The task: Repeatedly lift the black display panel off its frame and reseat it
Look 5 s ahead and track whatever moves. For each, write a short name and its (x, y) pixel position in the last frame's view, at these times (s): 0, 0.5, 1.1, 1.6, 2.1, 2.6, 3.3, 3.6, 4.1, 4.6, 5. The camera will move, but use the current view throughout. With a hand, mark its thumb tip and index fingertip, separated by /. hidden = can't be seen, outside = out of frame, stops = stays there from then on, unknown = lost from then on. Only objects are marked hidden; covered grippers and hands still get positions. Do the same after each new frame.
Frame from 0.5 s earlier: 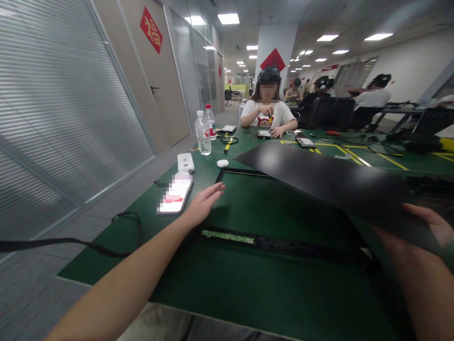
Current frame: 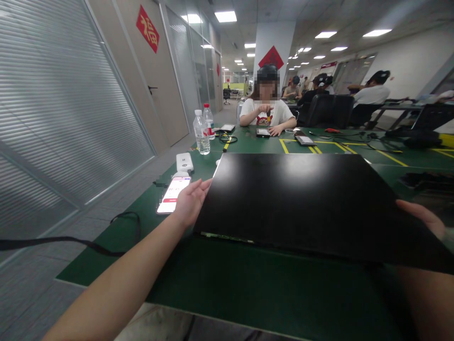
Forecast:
black display panel: (302, 197) (259, 193) (262, 194) (270, 199) stops
left hand: (206, 180)/(224, 179) (193, 176)/(197, 164) (207, 179)/(211, 170) (214, 185)/(216, 176) (218, 187)/(219, 179) (217, 185)/(220, 183) (219, 187)/(219, 184) (219, 187)/(220, 183) (220, 187)/(221, 182) (218, 189)/(223, 184) (216, 189)/(223, 185)
right hand: (388, 210)/(398, 205) (338, 206)/(330, 200) (342, 202)/(340, 196) (346, 202)/(347, 200) (344, 203)/(344, 204) (342, 206)/(342, 207) (339, 207)/(341, 208) (340, 207)/(341, 209) stops

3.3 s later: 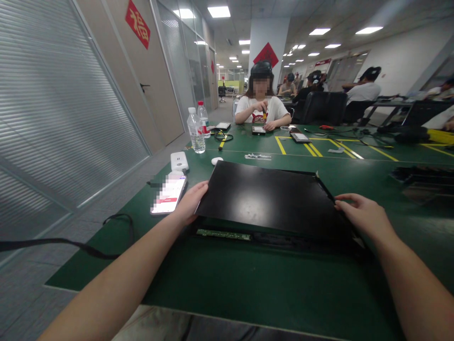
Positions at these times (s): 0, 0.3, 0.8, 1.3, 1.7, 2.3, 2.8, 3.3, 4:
left hand: (214, 185)/(215, 183) (214, 186)/(215, 181) (215, 185)/(217, 180) (213, 188)/(218, 183) (212, 187)/(218, 183) (212, 186)/(215, 183) (213, 193)/(212, 188) (212, 199)/(212, 193) (213, 199)/(215, 196)

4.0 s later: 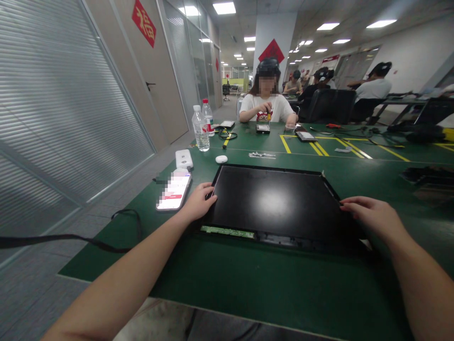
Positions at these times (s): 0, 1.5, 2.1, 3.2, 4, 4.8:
left hand: (217, 197)/(220, 194) (216, 197)/(218, 192) (221, 219)/(226, 204) (217, 224)/(223, 222) (216, 223)/(218, 228) (221, 212)/(220, 213)

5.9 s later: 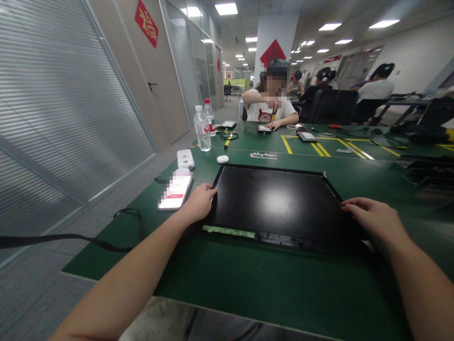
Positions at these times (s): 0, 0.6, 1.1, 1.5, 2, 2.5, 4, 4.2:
left hand: (208, 198)/(217, 194) (209, 198)/(219, 195) (211, 196)/(210, 192) (210, 194)/(216, 194) (214, 188)/(216, 181) (216, 188)/(214, 180) (222, 191)/(223, 180) (223, 188)/(224, 177)

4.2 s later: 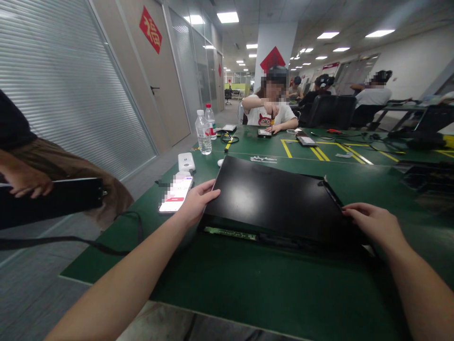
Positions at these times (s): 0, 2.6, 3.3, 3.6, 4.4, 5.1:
black display panel: (275, 196) hidden hidden (377, 191) (354, 178) (300, 187)
left hand: (224, 192)/(225, 181) (212, 205)/(224, 197) (210, 205)/(224, 200) (209, 204)/(224, 199) (215, 187)/(213, 176) (213, 187)/(220, 176)

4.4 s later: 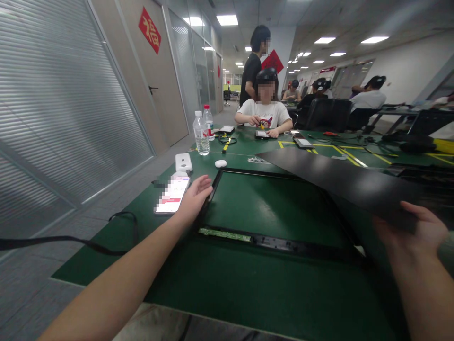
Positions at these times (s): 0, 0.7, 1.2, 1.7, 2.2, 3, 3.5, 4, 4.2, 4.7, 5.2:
black display panel: (348, 180) (295, 188) (265, 187) (261, 190) (265, 194) (267, 197) stops
left hand: (212, 188)/(210, 177) (210, 188)/(217, 177) (193, 181)/(200, 168) (195, 191)/(200, 177) (208, 191)/(204, 182) (215, 193)/(207, 183) (216, 195)/(208, 186) (219, 196)/(210, 188) stops
right hand: (392, 205)/(402, 200) (370, 204)/(368, 198) (337, 208)/(329, 201) (337, 205)/(341, 195) (336, 203)/(342, 196) (341, 207)/(344, 201) (342, 207)/(344, 202) (339, 205)/(341, 204) (339, 206)/(340, 206) (338, 211)/(338, 210) (338, 211)/(338, 213)

